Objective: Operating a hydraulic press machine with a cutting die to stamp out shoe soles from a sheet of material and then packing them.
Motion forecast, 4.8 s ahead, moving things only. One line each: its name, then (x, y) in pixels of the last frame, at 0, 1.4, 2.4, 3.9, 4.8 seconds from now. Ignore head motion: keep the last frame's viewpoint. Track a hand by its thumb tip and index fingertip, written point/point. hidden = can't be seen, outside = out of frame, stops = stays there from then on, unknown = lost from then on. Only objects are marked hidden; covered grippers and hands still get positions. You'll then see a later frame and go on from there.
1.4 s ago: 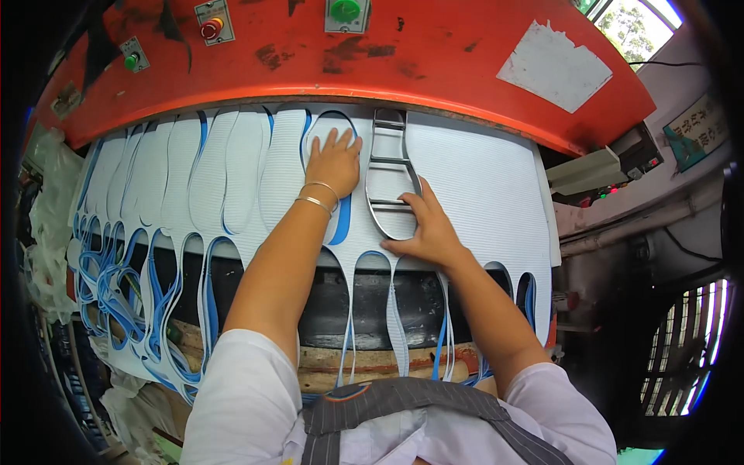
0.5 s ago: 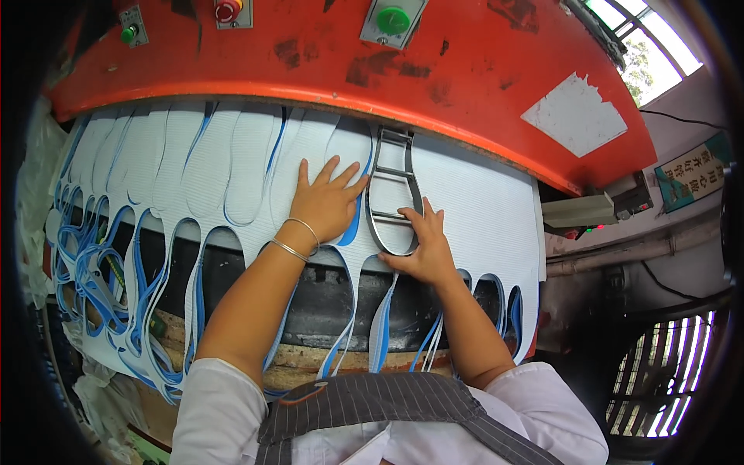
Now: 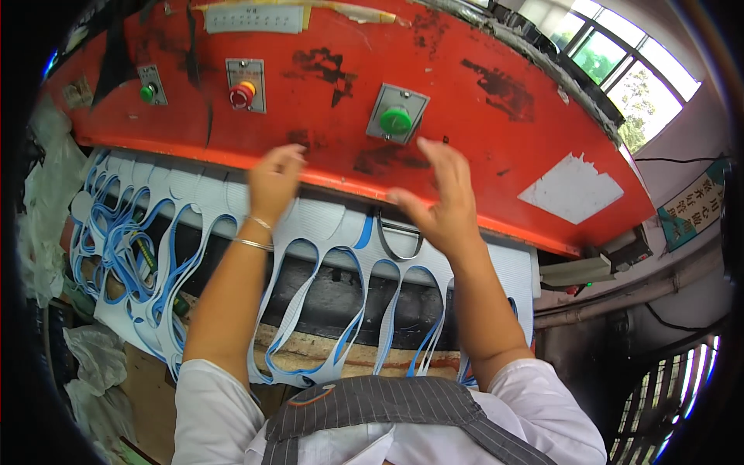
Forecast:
sole-shaped metal cutting die: (400, 228) hidden (416, 189) (473, 205) (473, 205)
white and blue foam sheet: (325, 232) (335, 264) (360, 223) (418, 220) (425, 209)
black sliding press table with worn edge: (335, 302) (348, 245) (365, 287) stops
white ribbed foam sole: hidden hidden (415, 194) (400, 183) (413, 180)
left hand: (296, 155)/(299, 147) (390, 317)/(364, 316) (409, 241)/(410, 233) (416, 180)/(419, 163) (418, 228)/(422, 215)
right hand: (390, 201)/(423, 142) (445, 338)/(445, 326) (429, 226)/(425, 220) (497, 205)/(504, 205) (501, 227)/(517, 216)

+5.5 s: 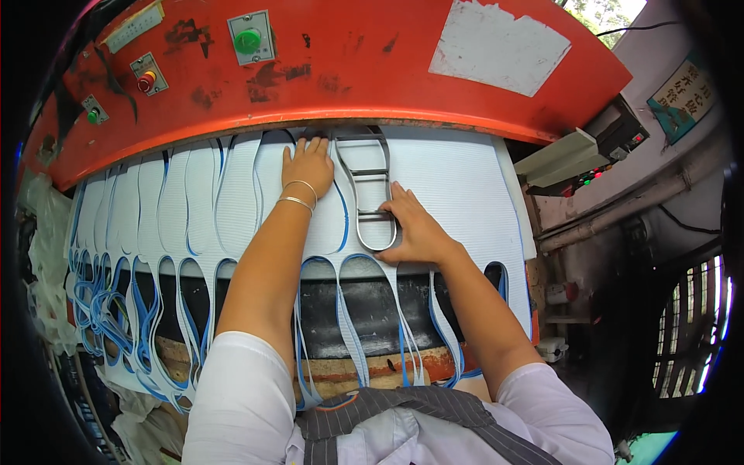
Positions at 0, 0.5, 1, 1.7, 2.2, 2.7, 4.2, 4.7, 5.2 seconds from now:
sole-shaped metal cutting die: (370, 186) (370, 189) (371, 203) hidden hidden hidden (369, 191) (486, 88) (450, 202)
white and blue foam sheet: (320, 251) (320, 251) (282, 257) (186, 256) (186, 256) (346, 257) (322, 258) stops
black sliding press table with worn edge: (325, 316) (325, 316) (325, 316) (325, 316) (325, 316) (346, 228) (377, 308) stops
white ribbed foam sole: (322, 192) (318, 203) hidden hidden hidden hidden hidden (332, 180) (332, 180)
white ribbed foam sole: hidden hidden hidden hidden hidden hidden hidden (367, 163) (343, 175)
left hand: (325, 156)/(323, 139) (327, 157)/(330, 138) (313, 208)/(317, 194) (62, 155)/(56, 164) (324, 333)/(325, 322) (372, 311)/(357, 310) (384, 250)/(355, 212) (376, 233)/(367, 214) (372, 165)/(367, 143)
right hand: (380, 258)/(383, 209) (371, 260)/(380, 212) (371, 257)/(381, 197) (226, 118)/(233, 88) (373, 364)/(368, 310) (381, 315)/(378, 303) (356, 202)/(355, 201) (462, 71)/(455, 65) (448, 162)/(455, 167)

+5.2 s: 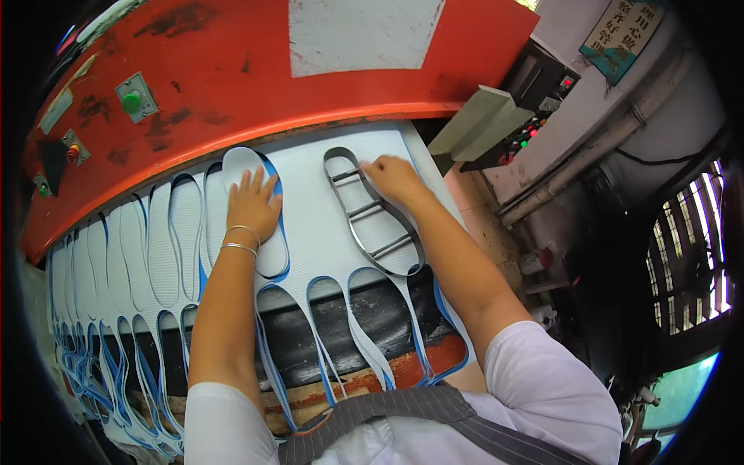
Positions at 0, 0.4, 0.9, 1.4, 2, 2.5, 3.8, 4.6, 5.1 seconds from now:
sole-shaped metal cutting die: (370, 212) (372, 204) (372, 204) (337, 195) (325, 200) (336, 205) hidden (319, 188) (315, 188)
white and blue foam sheet: (265, 285) (266, 279) (258, 273) (286, 282) (286, 282) (204, 277) (297, 223) (255, 284) (255, 284)
black sliding press table with worn edge: (296, 343) (296, 343) (296, 343) (296, 343) (296, 343) (296, 343) (284, 237) (242, 343) (242, 343)
left hand: (281, 193)/(274, 171) (277, 185)/(263, 160) (273, 180)/(261, 156) (296, 234)/(292, 203) (298, 227)/(289, 193) (269, 231)/(272, 216) (310, 283)/(286, 290) (326, 264)/(318, 255) (338, 245)/(329, 243)
right hand: (364, 169)/(377, 171) (405, 179)/(420, 186) (408, 180)/(424, 154) (342, 262)/(351, 213) (338, 271)/(343, 217) (346, 256)/(349, 191) (349, 315)/(345, 305) (345, 240)/(345, 224) (347, 243)/(351, 234)

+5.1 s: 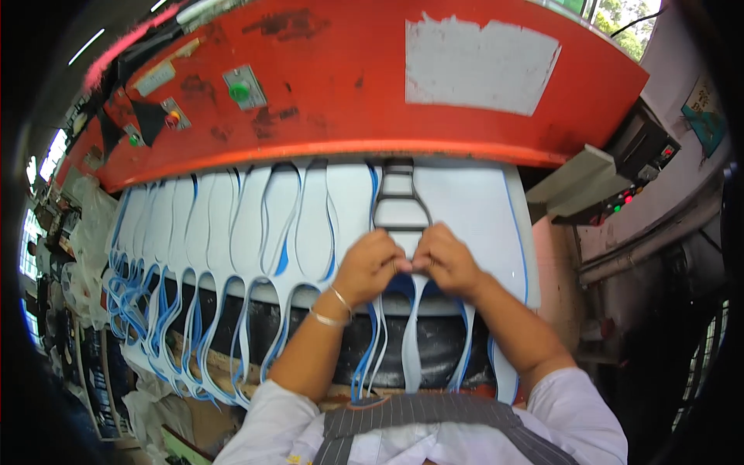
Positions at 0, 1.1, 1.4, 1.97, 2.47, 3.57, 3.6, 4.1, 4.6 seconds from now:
sole-shaped metal cutting die: (400, 209) (516, 154) (505, 219) (470, 237) (439, 220) hidden hidden hidden hidden
white and blue foam sheet: (285, 282) (285, 282) (285, 282) (285, 282) (285, 282) (285, 282) (285, 282) (285, 282) (379, 226)
black sliding press table with worn edge: (273, 325) (273, 325) (273, 325) (273, 325) (273, 325) (273, 325) (273, 325) (273, 325) (364, 220)
left hand: (406, 267)/(399, 262) (404, 274)/(376, 235) (415, 249)/(398, 206) (403, 200)/(414, 176) (404, 194)/(408, 172) (130, 186)/(119, 188) (122, 184)/(109, 190) (208, 202)/(214, 199) (370, 278)/(355, 280)
right hand: (415, 267)/(421, 260) (515, 113)/(511, 113) (513, 197)/(515, 192) (463, 312)/(479, 261) (429, 291)/(444, 241) (230, 190)/(236, 151) (200, 177)/(206, 142) (240, 223)/(246, 212) (359, 334)/(364, 319)

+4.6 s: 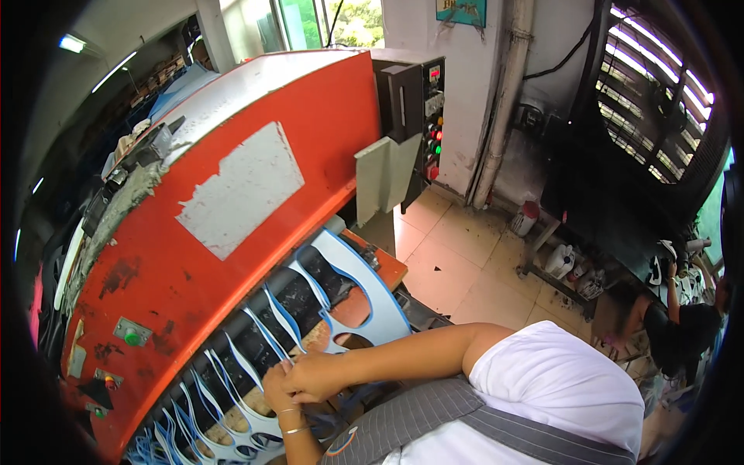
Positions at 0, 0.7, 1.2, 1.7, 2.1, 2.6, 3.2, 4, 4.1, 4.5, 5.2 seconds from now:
sole-shaped metal cutting die: hidden (302, 282) (313, 297) (319, 308) (317, 311) (321, 315) (338, 274) (357, 287) (356, 289) (358, 293) hidden
white and blue foam sheet: (265, 337) (325, 390) stops
black sliding press table with worn edge: (250, 343) (339, 422) stops
white ribbed foam sole: hidden hidden hidden (320, 317) (320, 317) (320, 317) (310, 302) (324, 307) (320, 310) (325, 314) hidden
left hand: (296, 366)/(291, 374) (319, 360)/(311, 368) (355, 346)/(347, 346) (361, 350)/(356, 349) (362, 348)/(359, 348) (358, 348)/(354, 348) (359, 335)/(336, 331) (360, 329)/(349, 310) (364, 339)/(353, 321) (365, 341)/(355, 323) (183, 408)/(179, 402)
right hand: (299, 402)/(297, 393) (325, 310)/(323, 301) (359, 343)/(361, 333) (370, 346)/(365, 338) (367, 345)/(362, 338) (331, 313)/(309, 318) (319, 273)/(311, 270) (380, 310)/(361, 268) (400, 328)/(374, 286) (405, 334)/(381, 300) (304, 345)/(281, 319)

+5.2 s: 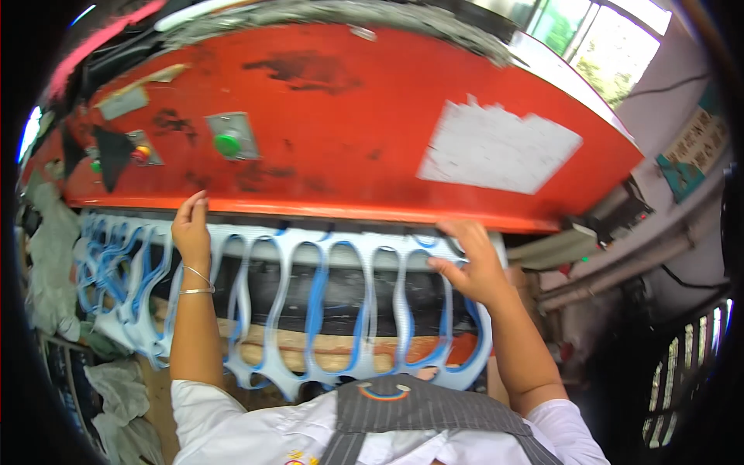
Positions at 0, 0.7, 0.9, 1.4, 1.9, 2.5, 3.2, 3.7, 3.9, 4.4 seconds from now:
sole-shaped metal cutting die: hidden hidden hidden hidden (472, 232) (478, 257) (484, 263) (498, 250) (532, 253) (508, 322)
white and blue foam sheet: (285, 244) (285, 244) (305, 234) (336, 252) (333, 322) stops
black sliding press table with worn edge: (296, 302) (296, 302) (337, 236) (333, 253) (319, 375) stops
left hand: (202, 201)/(205, 193) (159, 187)/(163, 192) (284, 273)/(282, 268) (358, 296)/(341, 299) (397, 323)/(384, 325) (473, 321)/(473, 317) (493, 327)/(489, 327) (472, 319)/(463, 290) (467, 327)/(456, 291) (520, 361)/(484, 297)
right hand: (434, 268)/(444, 226) (263, 202)/(274, 188) (250, 279)/(261, 264) (364, 344)/(362, 327) (470, 275)/(475, 264) (483, 325)/(491, 322) (497, 329)/(505, 324) (524, 284)/(527, 287) (604, 269)/(588, 269) (521, 396)/(528, 334)

